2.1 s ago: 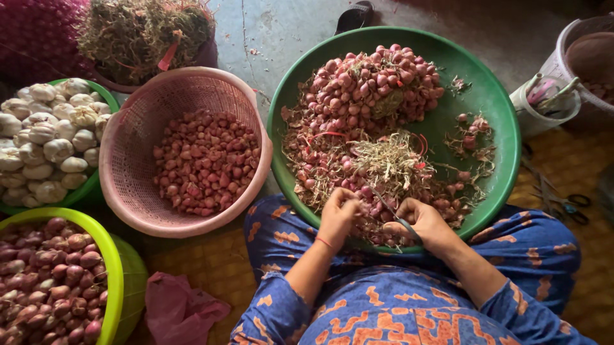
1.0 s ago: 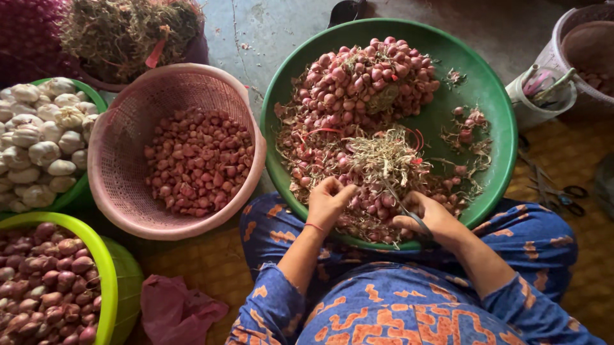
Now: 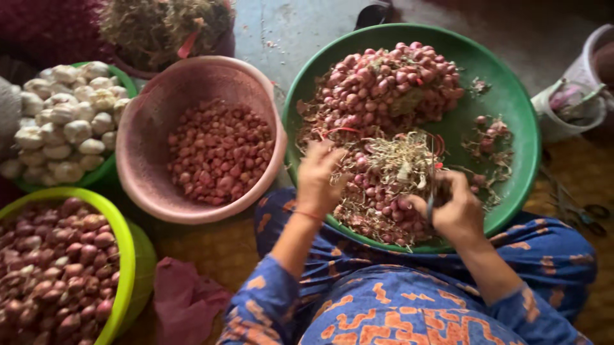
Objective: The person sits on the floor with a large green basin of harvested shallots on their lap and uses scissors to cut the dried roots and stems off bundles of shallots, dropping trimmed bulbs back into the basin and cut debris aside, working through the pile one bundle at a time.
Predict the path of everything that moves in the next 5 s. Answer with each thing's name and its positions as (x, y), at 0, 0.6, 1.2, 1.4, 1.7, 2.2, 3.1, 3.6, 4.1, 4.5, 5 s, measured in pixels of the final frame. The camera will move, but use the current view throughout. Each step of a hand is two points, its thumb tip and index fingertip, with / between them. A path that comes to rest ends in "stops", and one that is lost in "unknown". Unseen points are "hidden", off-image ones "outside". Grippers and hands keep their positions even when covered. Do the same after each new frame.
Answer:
scissors with dark grey handles: (432, 189) (462, 148) (455, 174) (420, 205) (409, 202) (416, 197) (418, 206) (408, 219) (425, 217) (411, 216) (417, 212)
shallot bundle with pale dried stems: (395, 174) (421, 166) (408, 173) stops
left hand: (348, 175)/(343, 149) (400, 191)/(391, 162) (375, 162)/(374, 151) (378, 161)/(375, 154) (381, 165)/(379, 166) (354, 160)/(357, 159) (378, 187)/(373, 180) (384, 201)/(375, 198) (383, 184)/(378, 177) (383, 194)/(375, 197) (387, 195)/(381, 201)
right hand: (408, 201)/(437, 178) (431, 166)/(422, 152) (435, 191)/(444, 176) (412, 216)/(418, 206) (399, 208)/(407, 208) (406, 207)/(412, 203) (408, 218)/(417, 211) (400, 230)/(410, 222) (416, 230)/(426, 220) (406, 231)/(415, 223) (401, 215)/(412, 187)

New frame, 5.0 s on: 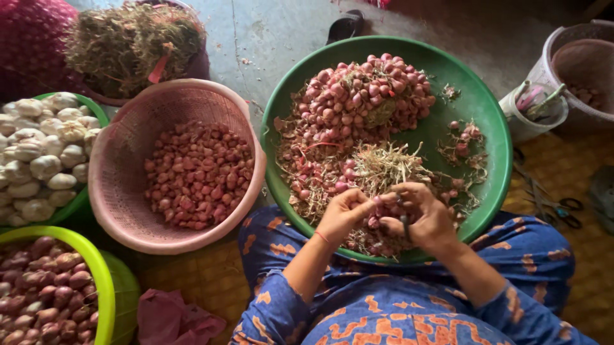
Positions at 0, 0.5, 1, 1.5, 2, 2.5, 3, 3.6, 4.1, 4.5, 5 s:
scissors with dark grey handles: (404, 218) (316, 156) (279, 143) (453, 218) (402, 218) (428, 226) (397, 217) (417, 240) (402, 235) (405, 225) (405, 234)
left hand: (374, 203)/(368, 209) (316, 184)/(323, 186) (265, 168)/(245, 154) (386, 201)/(377, 194) (378, 207)/(371, 201) (377, 213)/(366, 205) (368, 206)/(365, 202) (370, 215)/(362, 213) (368, 217)/(363, 222) (360, 208)/(351, 211) (367, 215)/(360, 215)
right hand: (389, 222)/(397, 194) (300, 158)/(298, 136) (274, 154)/(275, 132) (439, 231)/(441, 213) (394, 230)/(401, 220) (417, 237)/(421, 223) (391, 231)/(397, 223) (416, 259)/(419, 242) (399, 251)/(401, 239) (401, 243)/(406, 231) (398, 249)/(402, 235)

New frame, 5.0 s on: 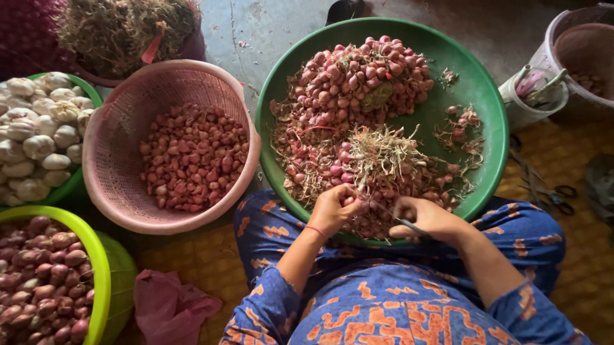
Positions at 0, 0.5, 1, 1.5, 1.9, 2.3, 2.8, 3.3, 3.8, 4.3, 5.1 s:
scissors with dark grey handles: (399, 220) (394, 216) (395, 220) (401, 215) (391, 210) (390, 212) (418, 227) (412, 224) (421, 204) (397, 155) (435, 180)
left hand: (362, 201)/(355, 201) (348, 192)/(342, 188) (356, 191)/(347, 182) (360, 190)/(355, 186) (363, 194)/(354, 190) (362, 193)/(355, 189) (360, 202)/(353, 201) (362, 201)/(357, 201) (330, 182)/(322, 176) (346, 156)/(346, 139) (358, 160)/(356, 152)
right hand: (391, 235)/(397, 222) (385, 229)/(393, 216) (386, 231)/(394, 221) (397, 232)/(401, 224) (380, 220)/(389, 210) (380, 221)/(389, 209) (413, 245)/(424, 228) (404, 239)/(413, 225) (404, 212)/(410, 195) (379, 159)/(390, 128) (408, 186)/(421, 167)

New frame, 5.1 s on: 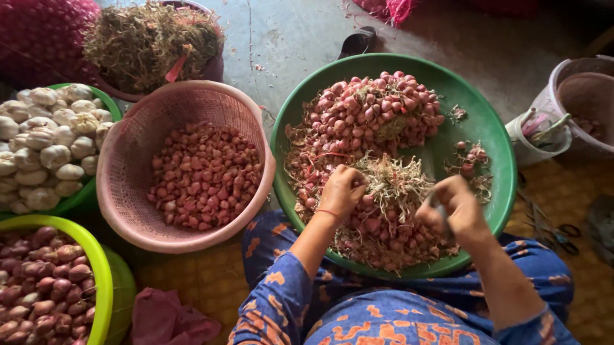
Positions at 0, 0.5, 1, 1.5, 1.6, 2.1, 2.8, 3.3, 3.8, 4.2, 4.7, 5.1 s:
scissors with dark grey handles: (441, 211) (389, 212) (409, 222) (407, 233) (400, 228) (406, 227) (410, 243) (406, 242) (399, 233) (415, 249) (388, 235) (401, 234)
left hand: (365, 185)/(363, 178) (369, 198)/(366, 193) (369, 197)/(363, 186) (363, 193)/(357, 193) (365, 196)/(360, 197) (357, 197)/(357, 199) (365, 205)/(360, 200) (368, 202)/(362, 202) (356, 204)/(353, 203) (366, 214)/(361, 207) (368, 217)/(361, 218) (352, 197)/(342, 194)
right hand: (414, 215)/(428, 197) (382, 225)/(389, 219) (400, 238)/(407, 227) (399, 247)/(405, 237) (393, 242)/(397, 230) (394, 236)/(397, 222) (405, 259)/(412, 250) (402, 257)/(405, 250) (391, 246)/(397, 236) (407, 263)/(417, 250) (382, 249)/(384, 239) (385, 240)/(391, 230)

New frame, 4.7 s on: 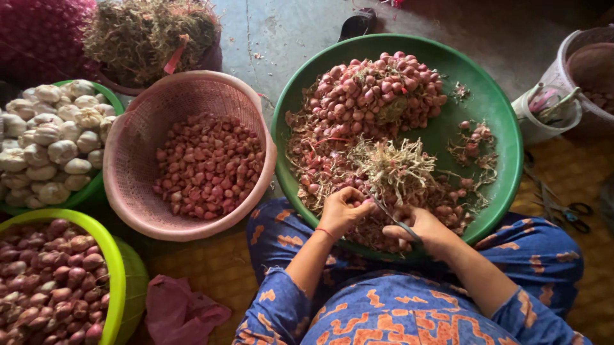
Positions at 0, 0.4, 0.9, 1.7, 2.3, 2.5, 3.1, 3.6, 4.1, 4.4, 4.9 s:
scissors with dark grey handles: (393, 219) (406, 218) (436, 222) (392, 226) (422, 229) (424, 237) (416, 233) (416, 224) (425, 239) (398, 221) (421, 229)
left hand: (373, 202)/(365, 203) (355, 182)/(345, 179) (369, 212)/(366, 199) (364, 209)/(359, 207) (373, 205)/(363, 197) (374, 209)/(364, 201) (371, 203)/(366, 201) (368, 202)/(364, 206) (377, 214)/(369, 208) (377, 215)/(368, 209) (375, 212)/(372, 207)
right hand: (387, 233)/(389, 223) (390, 225)/(396, 215) (419, 230)/(425, 220) (386, 240)/(395, 231) (407, 238)/(415, 226) (415, 248)/(420, 235) (409, 248)/(413, 234) (402, 231)/(408, 221) (416, 252)/(419, 232) (394, 238)/(402, 226) (412, 246)/(425, 228)

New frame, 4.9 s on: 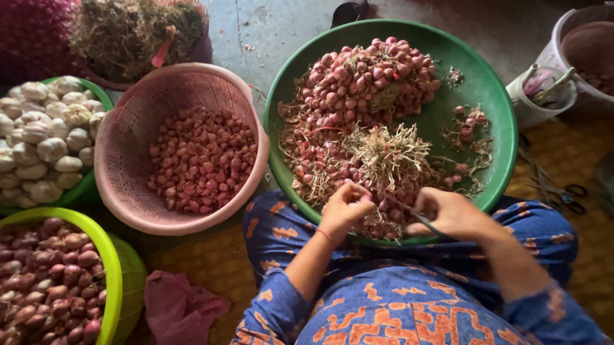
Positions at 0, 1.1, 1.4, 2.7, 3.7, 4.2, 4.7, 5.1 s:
scissors with dark grey handles: (418, 217) (411, 214) (404, 214) (406, 218) (424, 117) (435, 191) (391, 201) (407, 195)
left hand: (371, 201)/(368, 196) (370, 200)/(363, 190) (379, 197)/(375, 194) (366, 193)/(362, 189) (359, 165)/(357, 154) (351, 171)/(347, 164) (364, 187)/(360, 181) (366, 167)/(356, 159)
right hand: (409, 234)/(422, 215) (405, 230)/(417, 212) (402, 231)/(407, 213) (397, 231)/(402, 213) (400, 142)/(398, 118) (409, 196)/(421, 178) (379, 209)/(389, 197) (398, 207)/(408, 199)

